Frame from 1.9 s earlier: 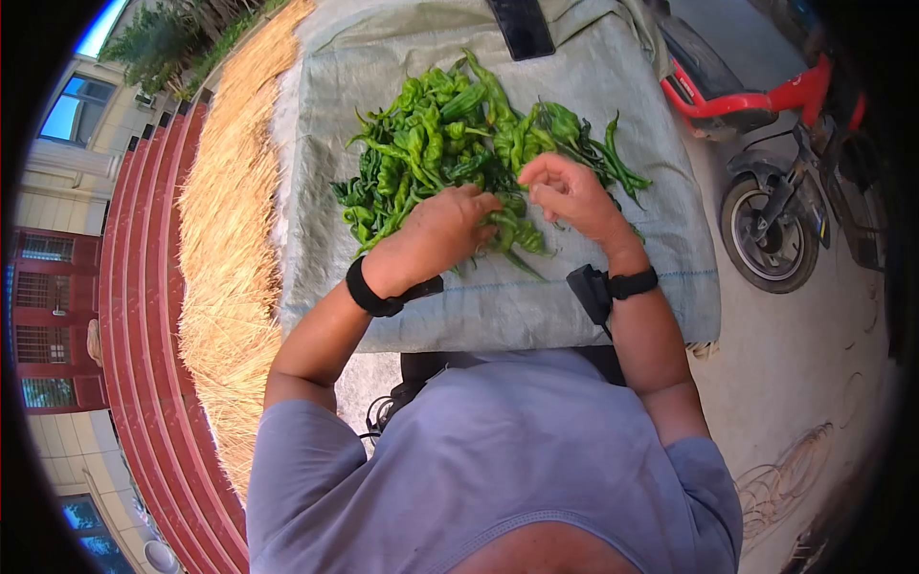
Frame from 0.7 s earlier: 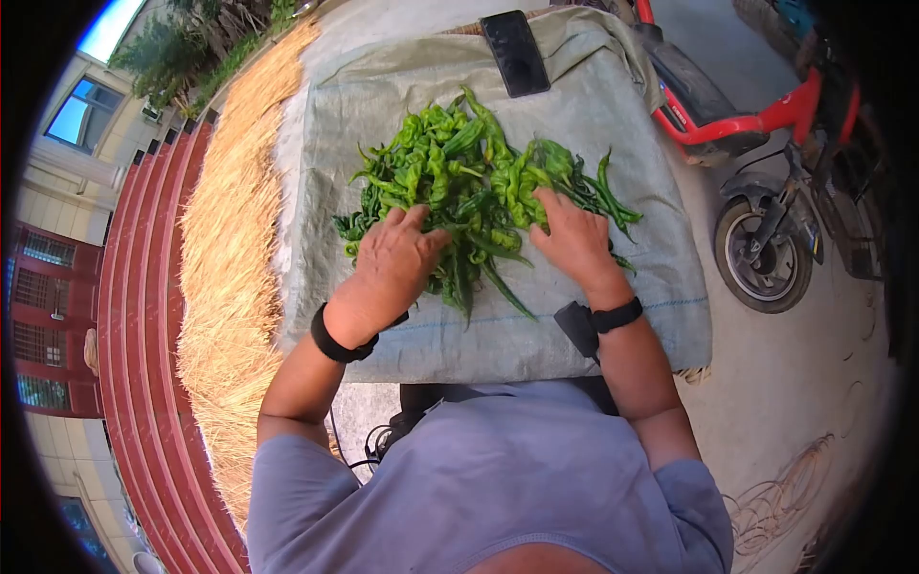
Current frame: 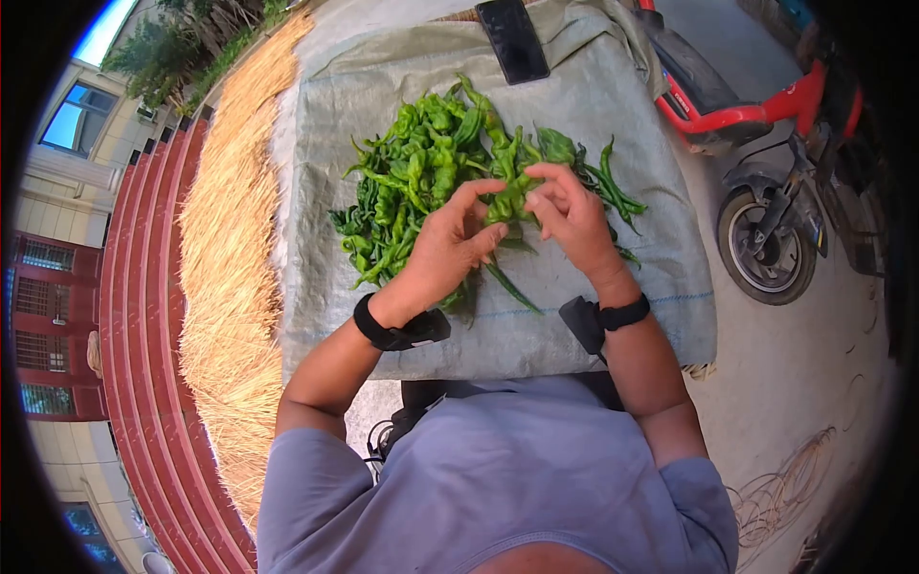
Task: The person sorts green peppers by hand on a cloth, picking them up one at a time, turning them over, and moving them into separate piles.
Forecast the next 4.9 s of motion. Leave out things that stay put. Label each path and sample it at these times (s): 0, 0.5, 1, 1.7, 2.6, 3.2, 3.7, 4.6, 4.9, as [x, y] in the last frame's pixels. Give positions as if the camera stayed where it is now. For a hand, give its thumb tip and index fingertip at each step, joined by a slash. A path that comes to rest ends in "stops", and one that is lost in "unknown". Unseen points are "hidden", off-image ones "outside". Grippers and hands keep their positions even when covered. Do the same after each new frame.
long wrinkled light green pepper: [485, 112] [485, 112] [485, 112] [485, 112] [485, 112] [485, 112] [487, 113] [491, 130] [457, 123]
crinkled light green pepper: [505, 198] [445, 165] [440, 138] [440, 138] [440, 138] hidden hidden hidden hidden
plump light green pepper: hidden [505, 174] [486, 188] [414, 172] [414, 172] [414, 172] hidden hidden hidden
bumpy light green pepper: hidden hidden hidden [524, 180] [521, 192] [504, 176] hidden hidden hidden
left hand: [506, 231]/[501, 188] [462, 231]/[452, 199] [493, 221]/[470, 164] [489, 224]/[503, 195] [507, 223]/[521, 181] [494, 188]/[490, 159] [508, 180]/[507, 156] [503, 187]/[469, 142] [476, 187]/[450, 143]
right hand: [528, 203]/[531, 173] [534, 226]/[522, 191] [511, 219]/[506, 193] [534, 207]/[541, 175] [536, 188]/[546, 165] [522, 197]/[510, 196] [519, 214]/[528, 213] [512, 215]/[521, 221] [532, 188]/[536, 196]

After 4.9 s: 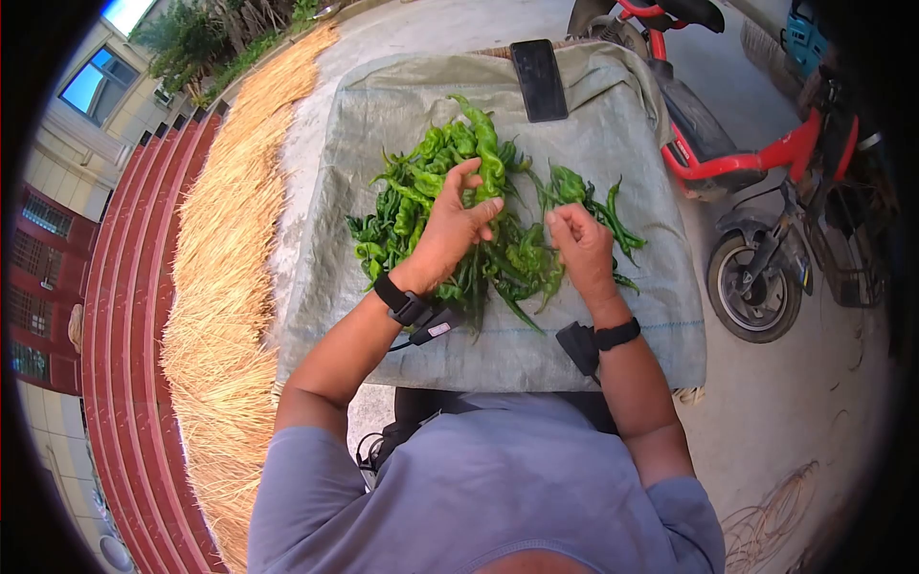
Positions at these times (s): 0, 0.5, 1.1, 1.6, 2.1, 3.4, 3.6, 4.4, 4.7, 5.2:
short fat green pepper: [566, 185] [566, 185] [570, 204] [552, 189] hidden hidden hidden hidden hidden hidden
slender dark green pepper: hidden hidden hidden hidden hidden [514, 146] [492, 181] [500, 166] stops
left hand: [502, 207]/[480, 165] [542, 213]/[557, 190] [544, 216]/[574, 181] [531, 202]/[561, 163] [473, 157]/[498, 135] [502, 124]/[502, 93] [466, 151]/[472, 118] [537, 230]/[533, 197] [502, 250]/[494, 229] [515, 279]/[512, 260]
right hand: [550, 214]/[551, 222] [608, 193]/[595, 200] [614, 191]/[603, 198] [570, 206]/[571, 214] [560, 227]/[568, 213] [570, 209]/[571, 200] [554, 228]/[553, 221] [569, 203]/[568, 203] [551, 231]/[561, 233] [568, 232]/[574, 221]

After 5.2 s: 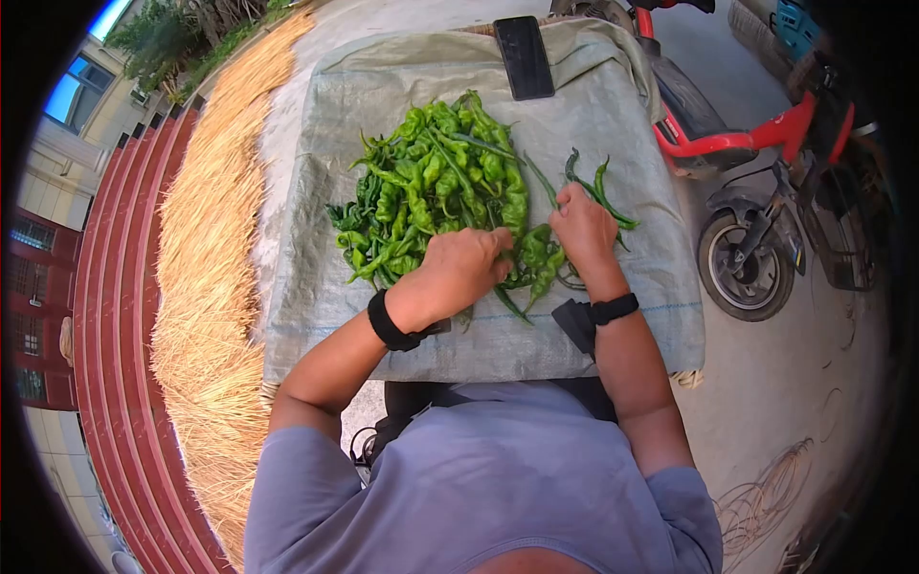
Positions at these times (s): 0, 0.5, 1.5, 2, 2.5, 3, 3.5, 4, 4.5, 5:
slim curved green pepper: [602, 192] [602, 192] hidden hidden [585, 170] [587, 188] [570, 197] [553, 169] [565, 180] [570, 194]
left hand: [506, 265]/[502, 245] outside outside [291, 560]/outside [299, 562]/outside [306, 569]/outside outside [398, 544]/[447, 535] [508, 307]/[513, 290] [507, 330]/[519, 307]
right hand: [559, 212]/[565, 201] [537, 202]/[542, 184] [578, 190]/[579, 177] [573, 211]/[577, 186] [561, 197]/[566, 185] [579, 192]/[586, 175] [566, 219]/[577, 196] [549, 196]/[562, 168] [574, 172]/[565, 164] [601, 167]/[593, 155]

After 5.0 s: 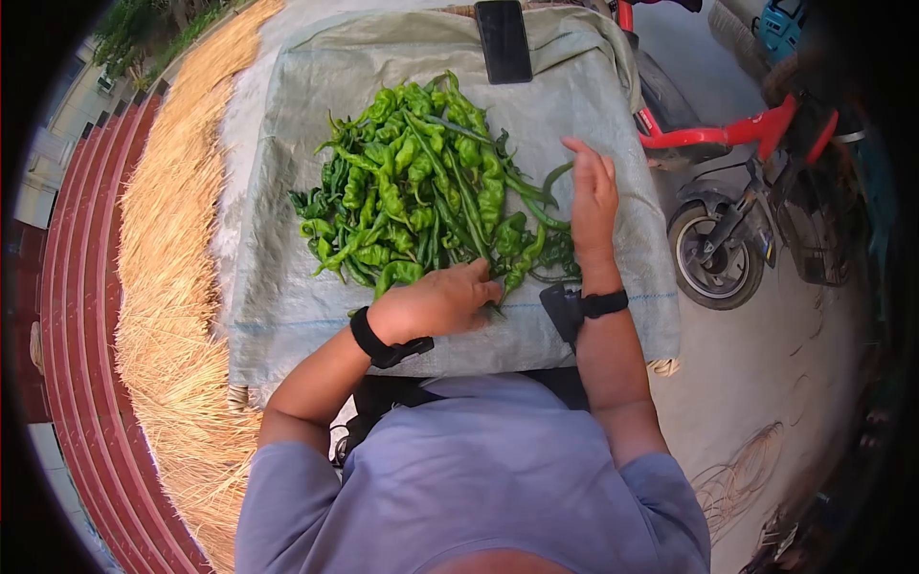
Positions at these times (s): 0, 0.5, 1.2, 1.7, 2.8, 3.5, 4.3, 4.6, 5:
slim curved green pepper: [550, 182] [521, 193] [521, 193] hidden hidden hidden hidden hidden hidden
curled dark green pepper: [557, 250] [557, 250] [552, 255] [558, 228] [578, 189] [554, 233] stops
tapered light green pepper: [523, 261] [523, 261] [529, 255] [536, 206] hidden [531, 248] [568, 285] stops
left hand: [484, 322]/[496, 297] [483, 327]/[495, 299] [480, 330]/[492, 304] [496, 256]/[494, 206] [482, 231]/[481, 211] [510, 214]/[522, 190] [658, 539]/[657, 515] [628, 560]/[626, 538] outside
right hand: [585, 156]/[576, 144] [564, 180]/[570, 166] [558, 275]/[558, 230] [553, 247]/[554, 195] [559, 215]/[582, 203] [590, 286]/[591, 266] [527, 213]/[521, 207] [495, 219]/[494, 216] [424, 264]/[425, 258]

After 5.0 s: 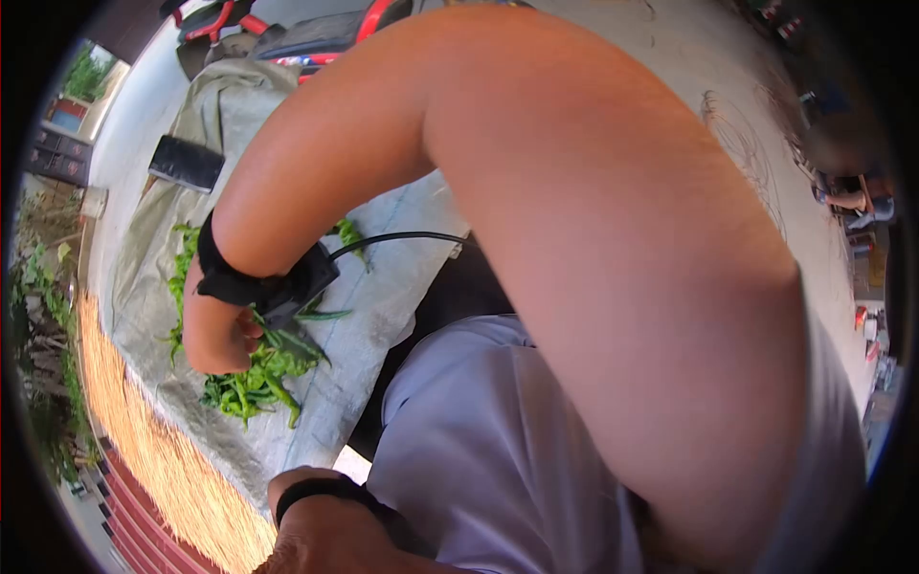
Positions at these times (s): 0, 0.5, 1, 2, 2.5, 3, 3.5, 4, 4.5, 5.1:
long thin green pepper: [324, 314] hidden hidden [326, 331] [154, 342] hidden hidden hidden hidden hidden
curled dark green pepper: [303, 226] [303, 226] [303, 226] [303, 226] [303, 226] [301, 222] hidden hidden hidden [280, 229]
tapered light green pepper: [350, 237] [350, 237] [350, 237] [350, 237] [296, 206] hidden hidden hidden hidden hidden
left hand: outside outside/[497, 562] [477, 546]/[504, 484] [320, 335]/[320, 317] [169, 362]/[156, 352] [277, 326]/[243, 287] [285, 328]/[250, 291] [287, 329]/[251, 296] [273, 322]/[227, 287] [254, 311]/[244, 288]
right hand: [252, 353]/[255, 347] [268, 389]/[263, 378] [250, 392]/[249, 379] [343, 234]/[326, 242] [328, 214]/[303, 211] [306, 230]/[270, 198] [313, 240]/[275, 210] [301, 259]/[287, 223] [248, 309]/[231, 266] [275, 222]/[262, 207]

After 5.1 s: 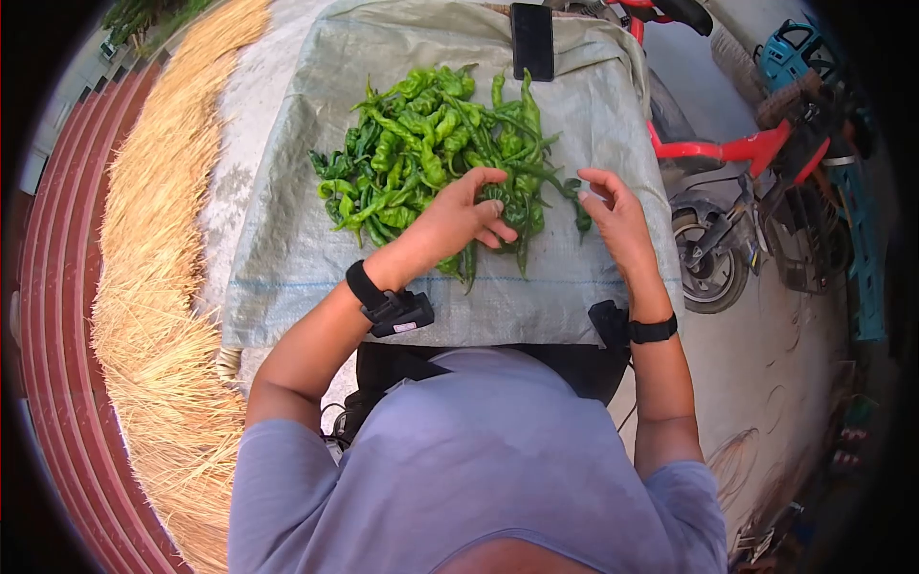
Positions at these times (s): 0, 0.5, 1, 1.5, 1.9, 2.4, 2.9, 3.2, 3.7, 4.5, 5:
curled dark green pepper: [576, 198] [591, 195] [600, 186] [600, 186] [600, 186] [600, 186] [600, 186] [600, 186] [600, 186] [600, 186] hidden
smooth slim green pepper: hidden hidden hidden [603, 122] [587, 137] [582, 138] [578, 139] [578, 139] hidden hidden hidden
smooth pointed dark green pepper: hidden hidden hidden hidden hidden [569, 118] [583, 122] [611, 112] [581, 98] [579, 125] [580, 119]
long twisted light green pepper: [530, 109] [530, 109] [530, 109] [530, 109] [530, 109] [530, 109] [530, 109] [530, 109] [530, 109] [533, 106] [537, 82]
left hand: [503, 206]/[507, 180] [503, 209]/[514, 176] [502, 120]/[521, 102] [534, 144]/[508, 143] [523, 173]/[514, 156] [516, 103]/[510, 102] [504, 142]/[503, 126] [507, 147]/[508, 136] [566, 119]/[559, 113] [547, 164]/[551, 134] [553, 121]/[530, 68]
right hand: [582, 192]/[582, 169] [602, 199]/[611, 171] [514, 166]/[507, 148] [641, 114]/[639, 108] [600, 136]/[599, 131] [586, 142]/[586, 127] [588, 148]/[594, 140] [589, 137]/[584, 141] [579, 137]/[569, 125] [593, 137]/[589, 138] [560, 147]/[559, 139]

